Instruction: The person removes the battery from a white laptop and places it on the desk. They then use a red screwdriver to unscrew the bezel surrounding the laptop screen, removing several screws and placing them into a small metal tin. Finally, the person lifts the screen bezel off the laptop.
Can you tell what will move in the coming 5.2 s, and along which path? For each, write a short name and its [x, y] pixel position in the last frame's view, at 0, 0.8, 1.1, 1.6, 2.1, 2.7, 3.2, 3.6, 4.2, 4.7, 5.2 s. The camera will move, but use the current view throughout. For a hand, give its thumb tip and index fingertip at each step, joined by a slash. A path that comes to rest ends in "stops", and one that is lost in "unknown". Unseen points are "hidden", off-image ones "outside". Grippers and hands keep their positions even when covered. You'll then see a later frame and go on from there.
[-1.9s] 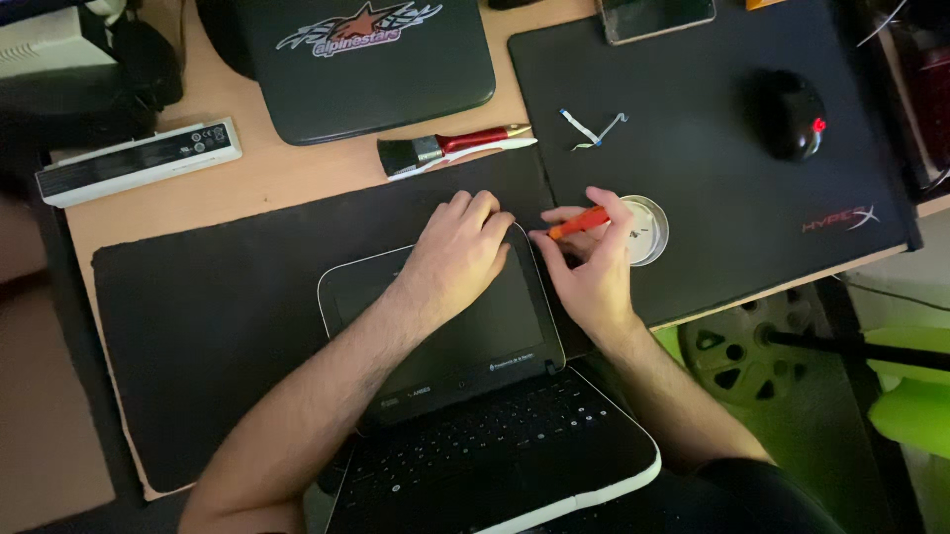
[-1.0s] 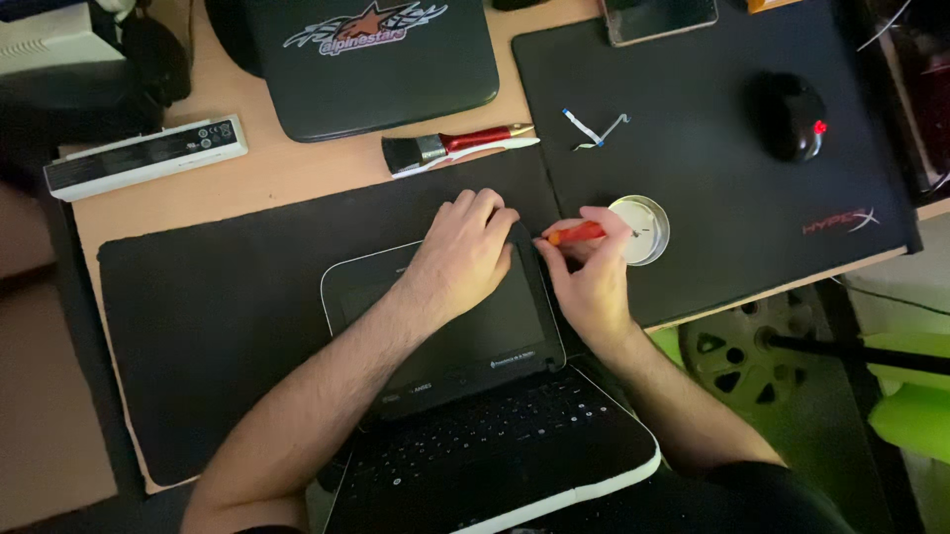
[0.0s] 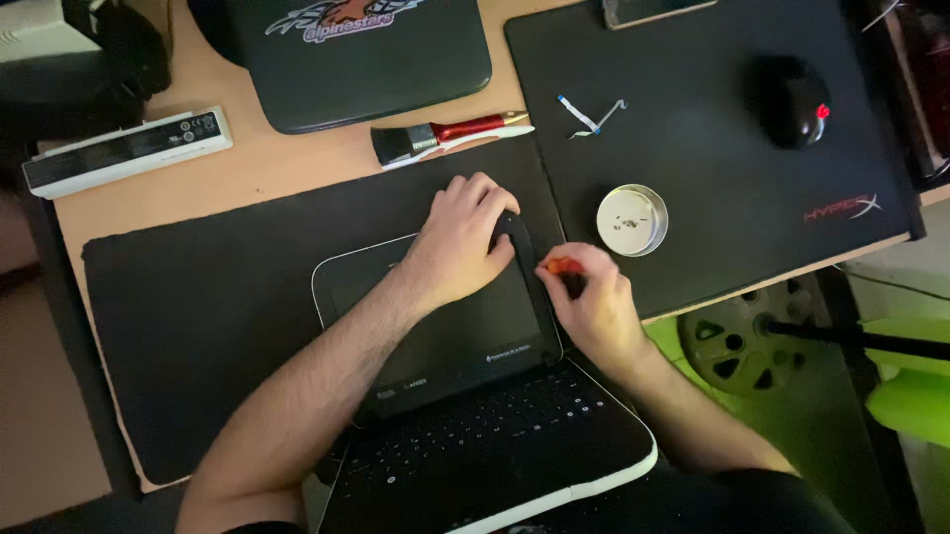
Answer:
red-orange screwdriver: [561, 267] [589, 284] [594, 280] [575, 307] [644, 246] [475, 153] [467, 165] [454, 188] [380, 183] [369, 199] [370, 213]
left hand: [501, 239]/[513, 215] [506, 242]/[511, 216] [507, 240]/[513, 214] [507, 241]/[509, 216] [550, 266]/[521, 213] [568, 285]/[566, 259] [568, 277]/[567, 252] [571, 276]/[566, 258] [542, 251]/[508, 212] [542, 252]/[511, 228] [537, 250]/[507, 239]
right hand: [538, 264]/[568, 246] [555, 293]/[607, 254] [558, 292]/[609, 249] [549, 310]/[556, 302] [601, 250]/[680, 214] [456, 187]/[460, 123] [454, 198]/[456, 149] [440, 218]/[446, 183] [373, 219]/[368, 173] [362, 232]/[353, 196] [370, 245]/[358, 213]

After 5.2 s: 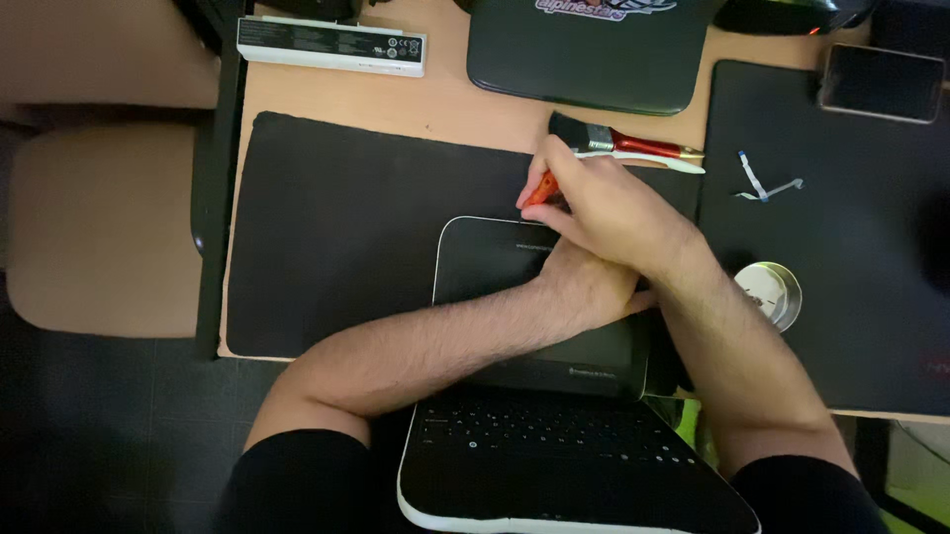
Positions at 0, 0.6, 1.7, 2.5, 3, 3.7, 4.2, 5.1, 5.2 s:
red-orange screwdriver: [542, 190] [525, 172] [500, 175] [500, 158] [420, 191] [419, 206] [431, 184] [426, 191] [424, 193]
left hand: [666, 287]/[633, 265] [630, 281]/[602, 233] [631, 285]/[596, 261] [616, 281]/[590, 197] [612, 289]/[579, 239] [589, 260]/[561, 280] [608, 280]/[572, 267] [607, 281]/[559, 261] [603, 281]/[557, 266]
right hand: [525, 219]/[532, 185] [499, 203]/[513, 166] [486, 204]/[487, 173] [481, 191]/[482, 135] [429, 219]/[391, 169] [421, 234]/[403, 202] [426, 219]/[413, 176] [432, 215]/[399, 177] [433, 217]/[398, 179]

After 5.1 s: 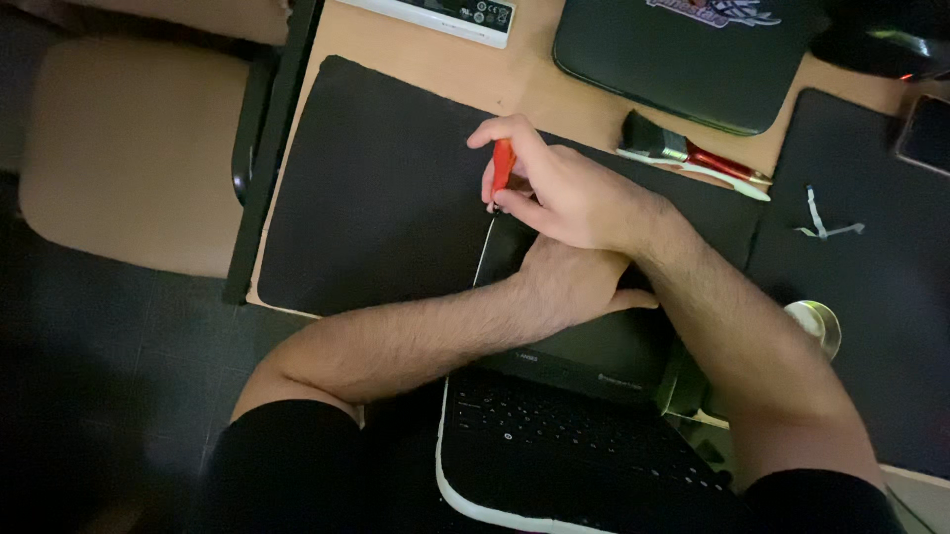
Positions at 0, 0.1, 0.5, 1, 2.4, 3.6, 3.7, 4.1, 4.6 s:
red-orange screwdriver: [502, 168] [500, 169] [496, 167] [487, 178] [471, 223] [467, 251] [464, 260] [454, 278] [468, 289]
left hand: [663, 293]/[612, 263] [659, 292]/[609, 268] [658, 276]/[604, 275] [651, 283]/[600, 283] [532, 217]/[532, 214] [520, 199]/[536, 200] [519, 201]/[537, 203] [519, 200]/[539, 204] [541, 210]/[561, 212]
right hand: [502, 194]/[478, 148] [503, 196]/[477, 150] [501, 196]/[469, 140] [496, 202]/[459, 154] [473, 245]/[454, 195] [459, 277]/[450, 228] [458, 286]/[447, 238] [450, 306]/[436, 262] [458, 317]/[452, 266]

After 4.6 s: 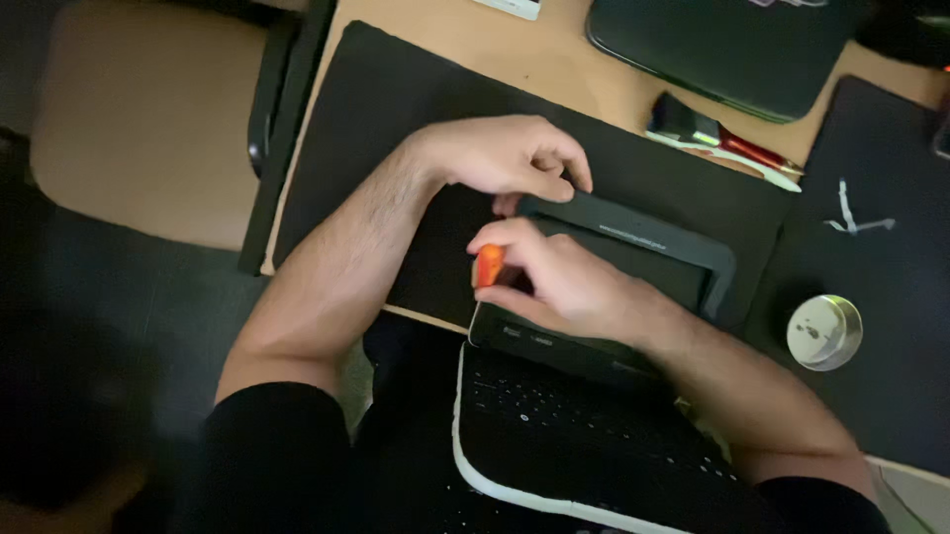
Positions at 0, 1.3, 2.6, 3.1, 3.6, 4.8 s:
red-orange screwdriver: [488, 267] [834, 405] [820, 412] [837, 375] [614, 278] [577, 276]
black screen bezel: [595, 298] [625, 300] [626, 298] [624, 290] [617, 294] [616, 294]
left hand: [565, 190]/[585, 193] [663, 250]/[653, 223] [663, 240]/[652, 218] [630, 226]/[625, 205] [624, 214]/[637, 221] [621, 216]/[640, 221]
right hand: [477, 295]/[473, 243] [711, 378]/[757, 381] [697, 378]/[743, 384] [698, 385]/[772, 367] [552, 305]/[595, 257] [529, 306]/[551, 255]

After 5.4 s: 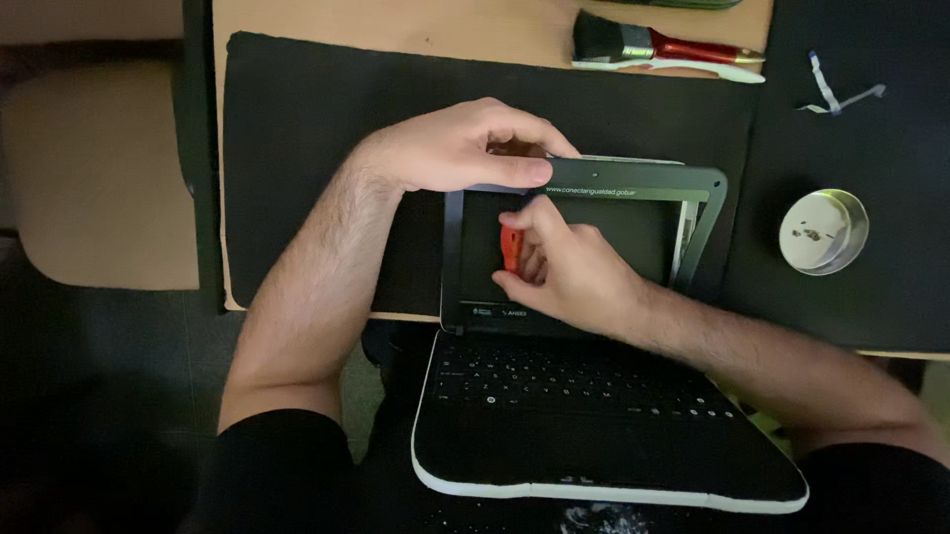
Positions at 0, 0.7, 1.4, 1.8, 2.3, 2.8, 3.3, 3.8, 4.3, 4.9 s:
red-orange screwdriver: [511, 249] [575, 246] [610, 263] [861, 260] [814, 275] [815, 284] [815, 284] [815, 284] [770, 243] [863, 182]
black screen bezel: [572, 252] [573, 249] [581, 253] [575, 244] [567, 244] [584, 207] [632, 30] [614, 14] [611, 5] [611, 5]
left hand: [550, 173]/[583, 173] [549, 177]/[581, 167] [556, 182]/[575, 174] [473, 204]/[509, 162] [443, 256]/[463, 224] [455, 215]/[454, 135] [470, 87]/[465, 14] [464, 92]/[473, 22] [508, 153]/[523, 158] [524, 157]/[532, 168]
right hand: [500, 283]/[511, 229] [544, 283]/[557, 227] [579, 289]/[582, 242] [747, 270]/[777, 230] [695, 272]/[721, 232] [700, 271]/[746, 202] [725, 163]/[809, 66] [712, 170]/[758, 72] [706, 264]/[721, 210] [744, 187]/[827, 156]

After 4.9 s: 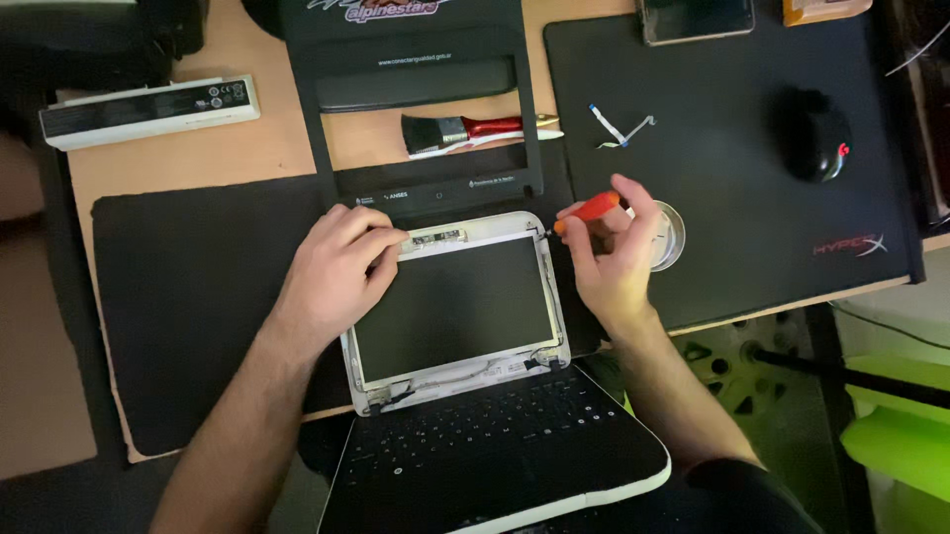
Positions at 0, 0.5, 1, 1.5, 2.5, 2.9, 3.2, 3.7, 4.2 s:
red-orange screwdriver: [585, 212] [576, 219] [577, 225] [579, 223] [572, 215] [574, 218] [573, 213] [710, 233] [725, 229]
right hand: [573, 219]/[616, 182] [567, 218]/[604, 190] [564, 224]/[590, 202] [573, 211]/[594, 194] [600, 191]/[571, 182] [608, 200]/[577, 179] [596, 196]/[573, 179] [734, 223]/[717, 208] [667, 235]/[695, 219]

